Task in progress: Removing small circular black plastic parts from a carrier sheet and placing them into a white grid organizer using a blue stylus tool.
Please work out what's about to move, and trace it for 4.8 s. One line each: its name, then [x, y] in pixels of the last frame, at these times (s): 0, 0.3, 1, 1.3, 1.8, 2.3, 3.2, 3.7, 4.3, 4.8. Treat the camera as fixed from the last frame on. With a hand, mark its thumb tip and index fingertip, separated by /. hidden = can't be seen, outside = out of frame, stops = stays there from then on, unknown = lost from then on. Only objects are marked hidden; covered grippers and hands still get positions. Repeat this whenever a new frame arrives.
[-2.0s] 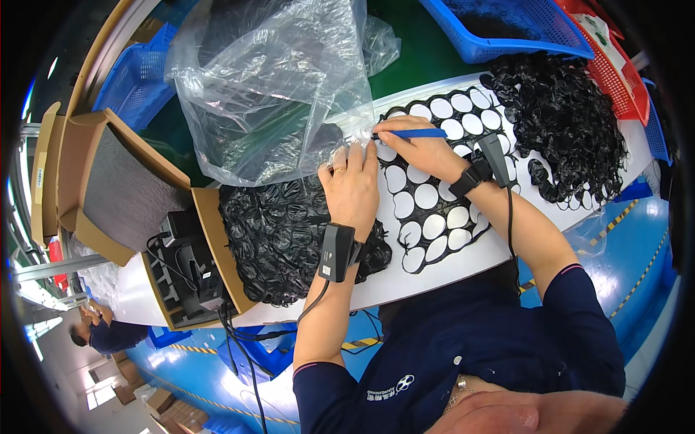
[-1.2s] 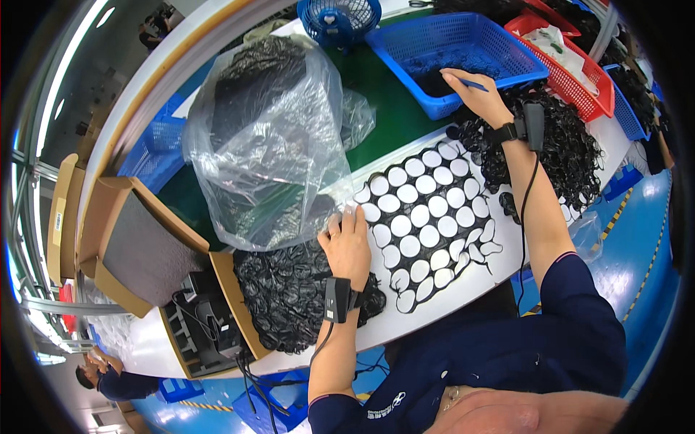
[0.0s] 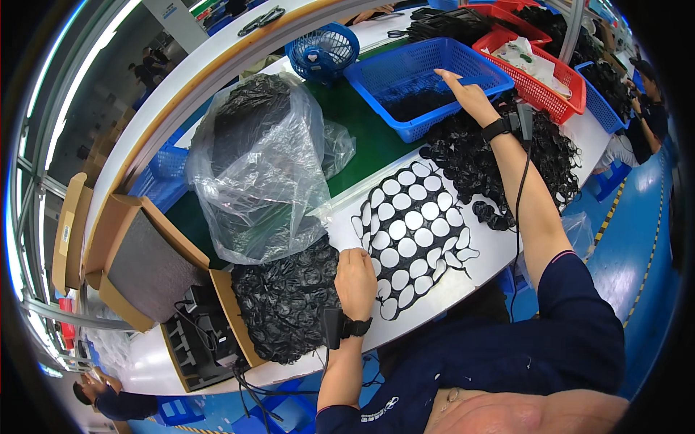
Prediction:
blue stylus tool: [453, 76] [441, 88] [461, 79] [452, 89] [544, 109] [560, 93] [425, 213] [437, 218] stops
black carrier sheet with round holes: [414, 233] [414, 233] [414, 233] [414, 233] [470, 181] [523, 161] hidden hidden hidden hidden
black wrist camera with strap: [522, 122] [511, 117] [514, 115] [524, 138] [602, 183] [597, 139] [500, 237] [474, 234] [457, 237] [451, 244]
left hand: [366, 256]/[363, 256] [367, 260]/[365, 259] [370, 262]/[368, 261] [369, 258]/[366, 256] [411, 270]/[412, 249] [409, 298]/[412, 282] [438, 296]/[440, 285] [450, 275]/[445, 278] [435, 279]/[433, 288] [443, 273]/[429, 257]
right hand: [439, 78]/[434, 79] [433, 79]/[433, 87] [439, 72]/[439, 74] [436, 86]/[426, 90] [518, 126]/[515, 129] [563, 105]/[564, 108] [421, 220]/[413, 211] [383, 230]/[376, 223] [377, 224]/[371, 219] [378, 235]/[372, 230]

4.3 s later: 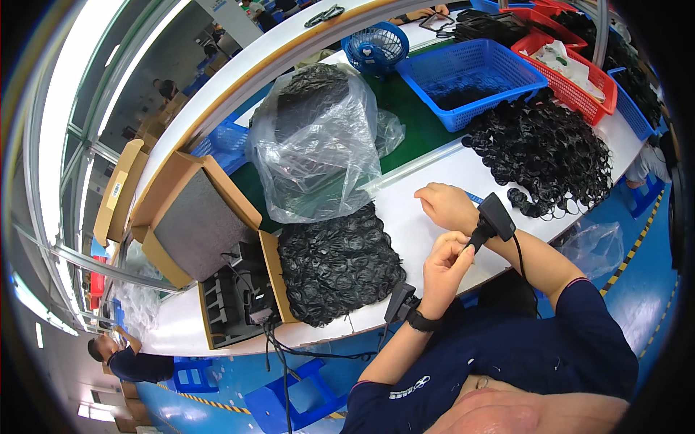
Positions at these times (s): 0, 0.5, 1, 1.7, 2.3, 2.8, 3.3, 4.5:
black wrist camera with strap: [494, 218] [489, 227] [487, 236] [493, 232] [498, 251] [485, 249] [523, 256] [378, 416]
left hand: [470, 252]/[468, 261] [478, 251]/[467, 233] [481, 260]/[471, 247] [478, 265]/[472, 248] [461, 268]/[458, 257] [448, 267]/[455, 251] [470, 288]/[474, 265] [385, 417]/[385, 411]
right hand: [423, 201]/[418, 196] [423, 213]/[418, 209] [423, 219]/[422, 219] [429, 240]/[421, 240] [451, 258]/[440, 241] [479, 287]/[462, 276] [539, 261]/[538, 273] [550, 354]/[552, 349]

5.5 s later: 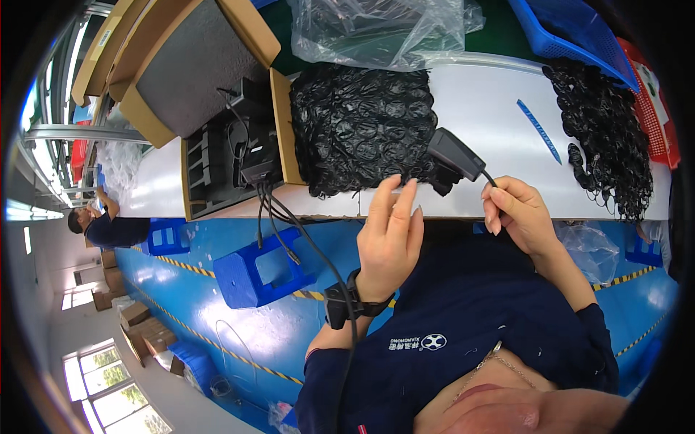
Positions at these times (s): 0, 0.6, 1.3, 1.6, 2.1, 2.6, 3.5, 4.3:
black wrist camera with strap: [455, 157] [495, 131] [547, 136] [554, 148] [571, 145] [572, 146] [588, 177] [583, 158]
left hand: [413, 211]/[413, 185] [485, 173]/[468, 132] [541, 147]/[539, 140] [545, 169]/[546, 152] [553, 183]/[565, 176] [557, 186]/[568, 177] [556, 209]/[570, 204] [535, 180]/[534, 159]
right hand: [493, 192]/[481, 201] [546, 167]/[532, 177] [566, 179]/[543, 166] [551, 181]/[529, 166] [553, 153]/[541, 123] [539, 138]/[528, 100] [536, 94]/[528, 71] [523, 78]/[519, 54]

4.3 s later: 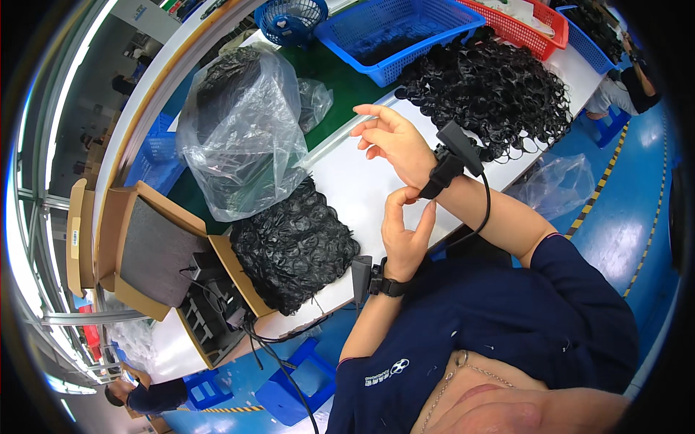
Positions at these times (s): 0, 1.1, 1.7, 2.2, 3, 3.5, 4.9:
blue stylus tool: [422, 153] [422, 153] [422, 153] [422, 153] [422, 153] [420, 153] [455, 90]
black wrist camera with strap: [457, 150] [454, 165] [449, 158] [451, 159] [447, 191] [492, 178] [537, 130]
left hand: [429, 205]/[415, 190] [434, 209]/[422, 189] [422, 200]/[424, 196] [434, 205]/[421, 187] [442, 214]/[426, 199] [373, 249]/[370, 245] [434, 272]/[431, 264]
right hand: [364, 137]/[353, 116] [368, 164]/[357, 148] [365, 177]/[354, 168] [364, 175]/[357, 165] [381, 170]/[368, 156] [422, 161]/[421, 149] [451, 98]/[446, 97]

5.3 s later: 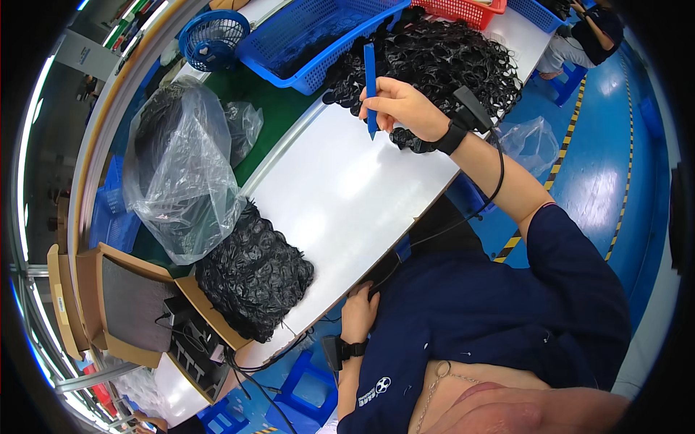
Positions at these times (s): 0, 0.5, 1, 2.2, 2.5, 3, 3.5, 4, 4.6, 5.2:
blue stylus tool: [370, 91] [355, 104] [348, 125] [344, 187] [274, 258] [257, 257] [228, 250] [187, 265] [140, 262] [244, 125]
thin black sheet with circular parts: [253, 271] [253, 271] [253, 271] [253, 271] [253, 271] [253, 275] [259, 274] [245, 268] [197, 268] [271, 203]
black wrist camera with strap: [471, 111] [456, 128] [443, 141] [436, 176] [359, 196] [335, 200] [313, 199] [273, 207] [240, 212] [409, 119]
right hand: [367, 100]/[362, 100] [363, 120]/[363, 116] [362, 134]/[361, 129] [360, 177]/[358, 194] [303, 277]/[290, 272] [281, 269]/[287, 270] [250, 252]/[255, 255] [204, 244]/[209, 251] [166, 222]/[165, 232] [302, 121]/[289, 134]

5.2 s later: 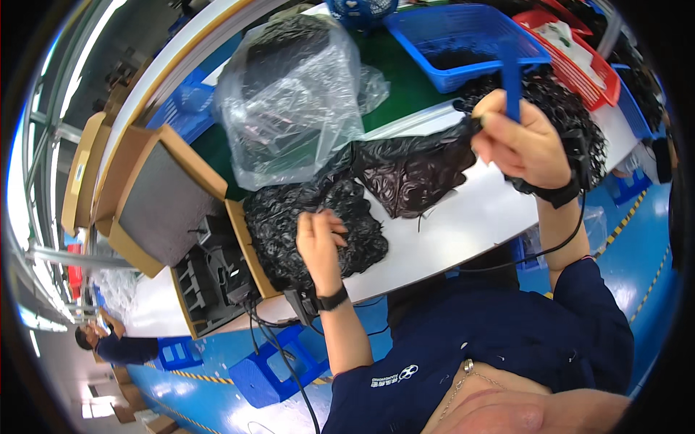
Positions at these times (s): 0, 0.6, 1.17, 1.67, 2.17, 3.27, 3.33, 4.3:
blue stylus tool: [513, 95] [527, 147] [529, 148] [530, 155] [580, 117] [578, 107] [577, 107] [565, 102]
thin black sheet with circular parts: [410, 168] [522, 203] [528, 191] [536, 215] [525, 176] [513, 171] [509, 175] [494, 180]
black wrist camera with strap: [576, 163] [602, 188] [619, 191] [621, 207] [629, 200] [611, 212] [610, 212] [605, 196]
left hand: [320, 211]/[329, 214] [487, 194]/[486, 156] [498, 200]/[499, 164] [501, 186]/[490, 157] [486, 192]/[477, 175] [450, 207]/[438, 190] [447, 209]/[432, 193] [392, 233]/[382, 225]
right hand: [494, 115]/[476, 118] [517, 169]/[506, 180] [528, 171]/[511, 179] [531, 171]/[519, 162] [548, 135]/[534, 133] [556, 106]/[550, 99] [554, 107]/[549, 100] [543, 109]/[536, 106]

